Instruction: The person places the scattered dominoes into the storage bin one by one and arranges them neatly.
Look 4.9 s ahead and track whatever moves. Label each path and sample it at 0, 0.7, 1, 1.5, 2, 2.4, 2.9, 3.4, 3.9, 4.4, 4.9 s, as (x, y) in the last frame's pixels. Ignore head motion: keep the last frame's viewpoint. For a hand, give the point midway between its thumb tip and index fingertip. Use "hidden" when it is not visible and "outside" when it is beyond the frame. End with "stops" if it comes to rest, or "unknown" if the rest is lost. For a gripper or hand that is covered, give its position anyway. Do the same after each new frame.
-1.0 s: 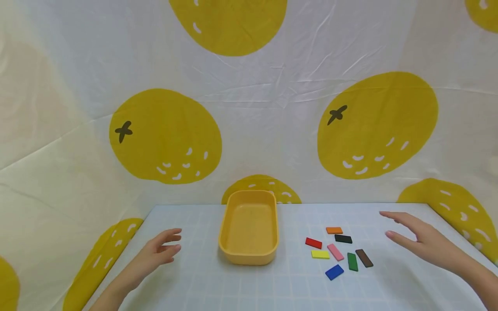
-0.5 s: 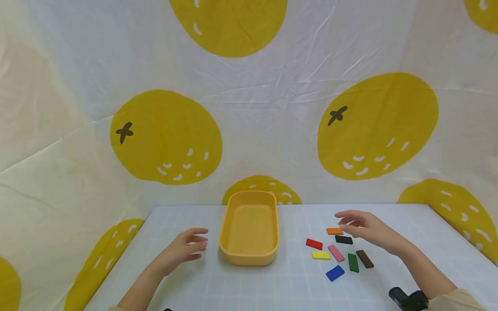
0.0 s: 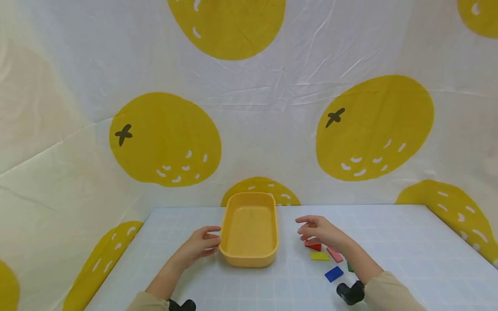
yellow plastic storage bin: (250, 230) (250, 229) (250, 230) (252, 233) (255, 238) (261, 249) (267, 257) (269, 264) stops
left hand: (219, 236) (221, 232) (221, 233) (223, 236) (226, 243) (231, 253) (237, 266) (240, 272) (238, 267) stops
right hand: (297, 227) (276, 229) (276, 230) (279, 231) (283, 236) (290, 246) (296, 254) (300, 259) (300, 260) (302, 259) (318, 252)

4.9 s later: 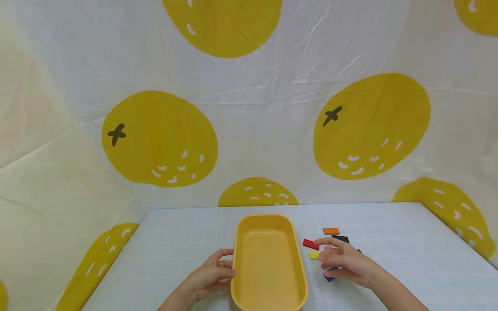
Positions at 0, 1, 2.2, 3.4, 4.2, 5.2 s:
brown domino: (361, 258) (361, 258) (361, 257) (344, 231) (308, 218) (268, 224)
right hand: (317, 252) (366, 253) (363, 261) (345, 235) (308, 221) (268, 227)

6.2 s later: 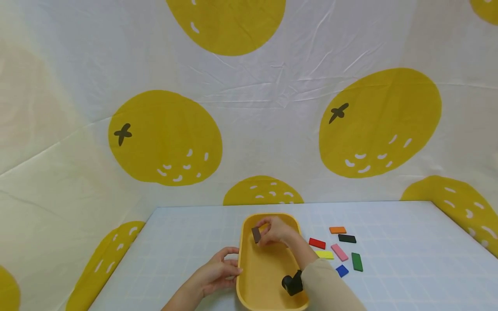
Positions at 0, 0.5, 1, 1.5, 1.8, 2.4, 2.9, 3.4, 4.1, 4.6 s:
brown domino: (256, 234) (258, 242) stops
right hand: (257, 239) (259, 247) (263, 240) (270, 224) (279, 219) (300, 218) (331, 224) (355, 244) (362, 261) (357, 266)

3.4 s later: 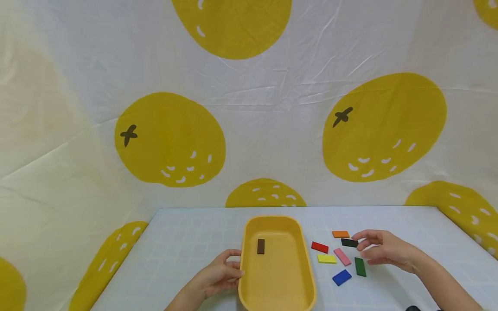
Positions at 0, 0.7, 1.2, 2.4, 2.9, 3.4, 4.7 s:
green domino: (360, 267) (360, 267) (360, 266) (347, 248) (332, 239) (322, 234) (292, 226)
right hand: (358, 248) (365, 266) (359, 271) (348, 253) (332, 243) (321, 240) (291, 230)

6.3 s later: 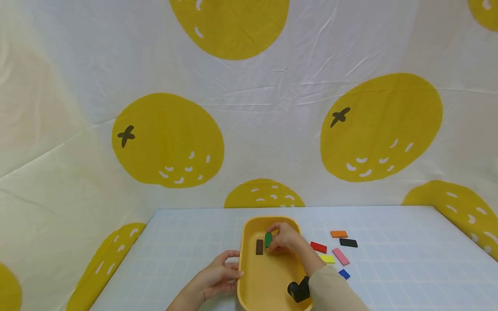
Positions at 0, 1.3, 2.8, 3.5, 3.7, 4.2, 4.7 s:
right hand: (267, 245) (275, 226) (337, 240) (345, 253) (345, 256) (341, 259) (340, 260)

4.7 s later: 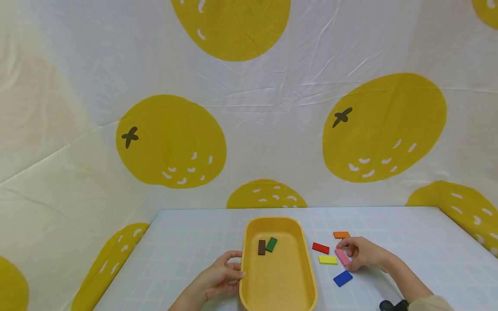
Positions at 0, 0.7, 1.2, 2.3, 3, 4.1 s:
pink domino: (343, 257) (339, 245) (331, 238) (309, 227) (295, 225) (280, 227)
right hand: (343, 262) (340, 249) (330, 244) (308, 230) (292, 230) (280, 230)

